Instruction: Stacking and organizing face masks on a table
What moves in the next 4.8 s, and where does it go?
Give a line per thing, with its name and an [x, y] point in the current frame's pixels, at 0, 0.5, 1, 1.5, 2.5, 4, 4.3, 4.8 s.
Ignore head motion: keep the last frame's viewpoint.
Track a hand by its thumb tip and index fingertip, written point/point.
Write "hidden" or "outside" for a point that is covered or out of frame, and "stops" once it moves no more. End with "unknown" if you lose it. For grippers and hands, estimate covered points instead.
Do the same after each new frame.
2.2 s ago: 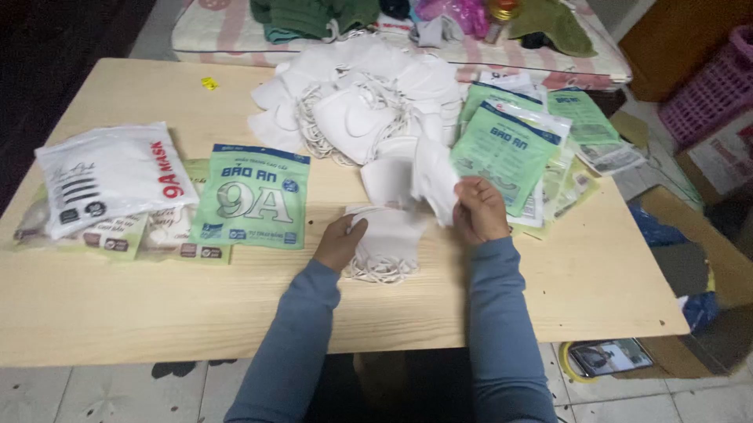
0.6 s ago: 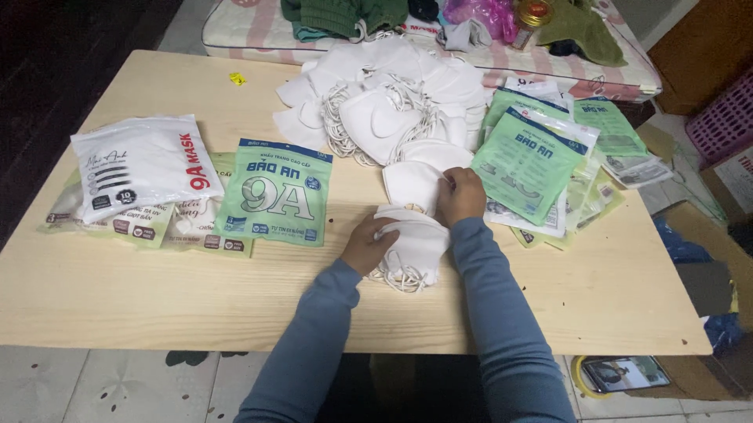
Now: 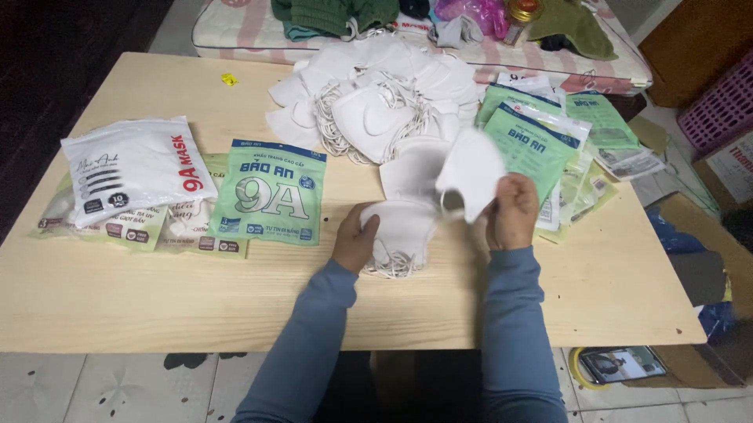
stack of white face masks: [399, 237] [395, 240] [366, 236] [355, 218] [382, 242] [377, 241] [386, 239] [393, 246]
white folded face mask: [471, 172] [398, 231] hidden hidden hidden hidden hidden hidden
white folded face mask: hidden [413, 182] [413, 182] [419, 182] [400, 230] hidden hidden hidden
white folded face mask: hidden hidden hidden hidden [422, 175] [412, 214] [387, 230] hidden
left hand: [376, 217]/[378, 204] [380, 215]/[377, 197] [323, 204]/[332, 192] [335, 202]/[323, 185] [360, 207]/[366, 202] [362, 211]/[365, 205] [374, 210]/[371, 200] [386, 229]/[387, 211]
right hand: [505, 177]/[507, 175] [433, 215]/[434, 216] [391, 244]/[412, 220] [431, 187]/[454, 155] [416, 211]/[421, 200] [416, 216]/[426, 195] [398, 227]/[405, 210] [424, 193]/[449, 156]

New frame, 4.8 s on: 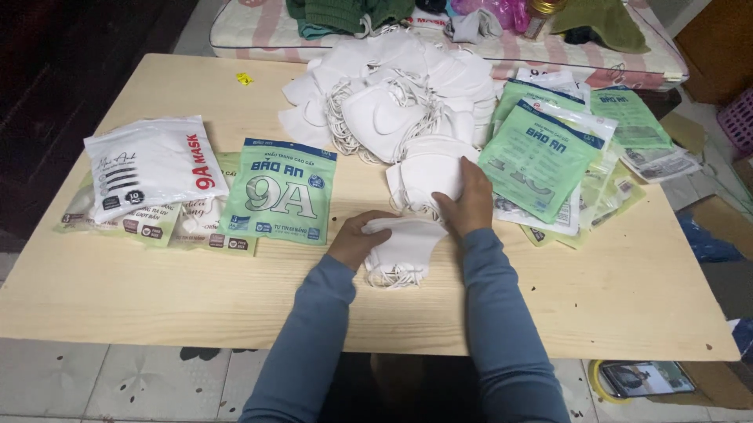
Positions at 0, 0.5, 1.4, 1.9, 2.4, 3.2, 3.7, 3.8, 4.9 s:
stack of white face masks: [401, 248] [398, 246] [390, 246] [401, 245] [401, 244] [400, 243] [401, 249] [407, 249] [415, 223]
white folded face mask: [431, 180] [429, 178] [414, 218] [406, 236] hidden hidden hidden hidden hidden
white folded face mask: hidden hidden hidden [436, 178] [432, 180] [402, 228] hidden hidden hidden
left hand: [395, 231]/[396, 213] [393, 230]/[389, 210] [368, 205]/[372, 202] [393, 230]/[390, 208] [388, 229]/[385, 208] [391, 220]/[380, 196] [389, 214]/[386, 199] [371, 198]/[383, 195] [388, 224]/[386, 184]
right hand: [436, 194]/[464, 156] [435, 194]/[464, 160] [440, 211]/[450, 203] [448, 197]/[455, 198] [438, 194]/[463, 164] [423, 222]/[429, 211] [417, 257]/[414, 230] [423, 251]/[425, 234] [406, 253]/[417, 240]

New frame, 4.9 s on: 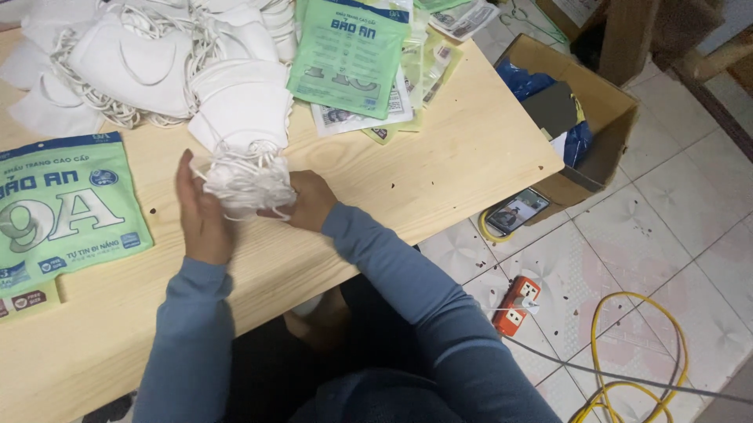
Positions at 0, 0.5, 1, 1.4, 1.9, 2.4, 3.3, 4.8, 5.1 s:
stack of white face masks: [247, 179] [249, 188] [249, 186] [251, 198] [225, 184] [254, 207] [212, 211] [235, 216] [230, 218]
left hand: [201, 196]/[184, 149] [212, 187]/[207, 154] [197, 189]/[211, 165] [160, 184]/[201, 168] [207, 191]/[196, 169] [238, 201]/[230, 183] [154, 178]/[182, 204] [185, 170]/[223, 179] [175, 168]/[224, 178]
right hand: [259, 213]/[267, 194] [263, 213]/[272, 194] [265, 215]/[272, 197] [269, 212]/[265, 185] [302, 165]/[281, 148] [270, 194]/[263, 175] [230, 215]/[226, 203] [254, 215]/[247, 197] [249, 210]/[242, 163]

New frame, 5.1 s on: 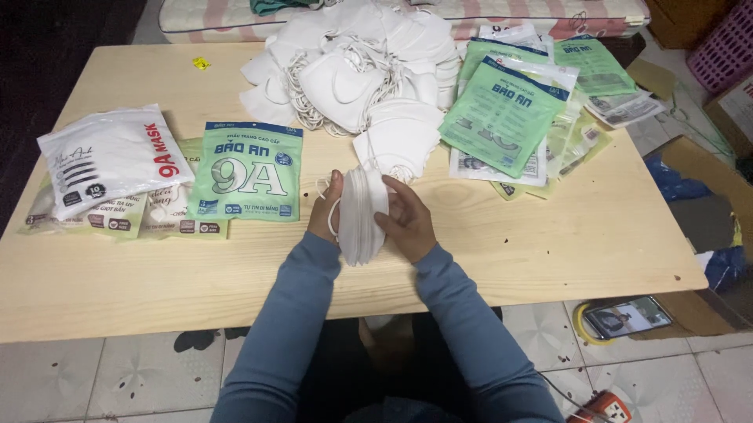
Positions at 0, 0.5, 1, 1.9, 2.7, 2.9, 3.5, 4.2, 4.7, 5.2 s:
left hand: [345, 163]/[369, 182] [346, 167]/[362, 183] [345, 167]/[360, 183] [343, 176]/[354, 189] [349, 177]/[352, 186] [351, 176]/[354, 186] [347, 177]/[351, 186] stops
right hand: [375, 214]/[384, 175] [375, 222]/[374, 206] [377, 218]/[373, 202] [375, 222]/[375, 206] [377, 218]/[391, 178] [379, 219]/[392, 181] [383, 214]/[380, 199] [391, 205]/[386, 190] stops

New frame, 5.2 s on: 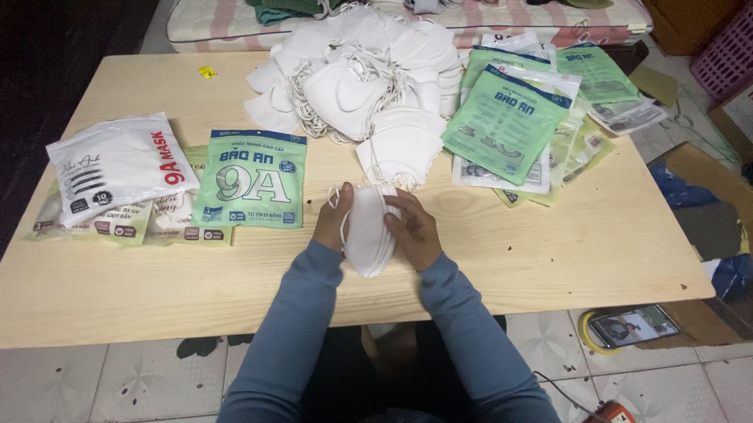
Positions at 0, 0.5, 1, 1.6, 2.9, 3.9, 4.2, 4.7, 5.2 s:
stack of white face masks: [369, 229] [373, 229] [381, 199] [338, 175] [340, 174] [350, 241] [409, 284] [541, 237] [539, 236]
green Bao An mask bag: [506, 123] [506, 123] [506, 123] [509, 121] [505, 118] [451, 242] [451, 242] [451, 242] [433, 243]
left hand: [349, 185]/[358, 193] [357, 184]/[346, 189] [389, 211]/[372, 180] [332, 181]/[340, 169] [334, 180]/[342, 169] [349, 248]/[345, 232] [404, 297]/[380, 236] [448, 285]/[448, 256] [500, 271]/[487, 250]
right hand: [390, 216]/[387, 199] [380, 221]/[403, 178] [405, 200]/[421, 181] [507, 180]/[514, 152] [519, 174]/[518, 170] [406, 279]/[401, 259] [420, 309]/[405, 293] [541, 262]/[550, 242] [544, 251]/[553, 239]

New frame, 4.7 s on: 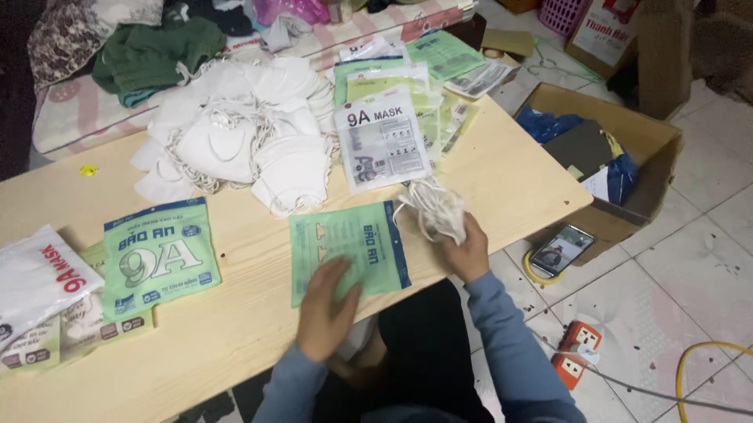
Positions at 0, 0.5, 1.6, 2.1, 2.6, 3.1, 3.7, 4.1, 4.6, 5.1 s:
stack of white face masks: [435, 211] [436, 210] [371, 256] [363, 262] hidden hidden hidden hidden hidden hidden
green Bao An mask bag: [348, 253] [347, 253] [307, 255] [297, 253] [339, 292] [126, 277] [71, 286] stops
white folded face mask: hidden hidden hidden hidden hidden hidden [300, 179] [300, 180] [302, 187] [292, 229]
left hand: [357, 288]/[350, 262] [412, 255]/[397, 240] [335, 256]/[334, 250] [339, 264]/[339, 272] [290, 291]/[249, 273] [89, 307]/[66, 310] [230, 223]/[205, 213] [247, 220]/[238, 210] [247, 224]/[240, 214] [266, 220]/[271, 213]
right hand: [443, 233]/[444, 212] [444, 222]/[448, 209] [388, 273]/[381, 245] [355, 272]/[355, 268] [323, 279]/[317, 265] [323, 247]/[317, 234] [327, 188]/[324, 180] [307, 189]/[311, 148] [317, 174]/[319, 169] [306, 198]/[303, 193]

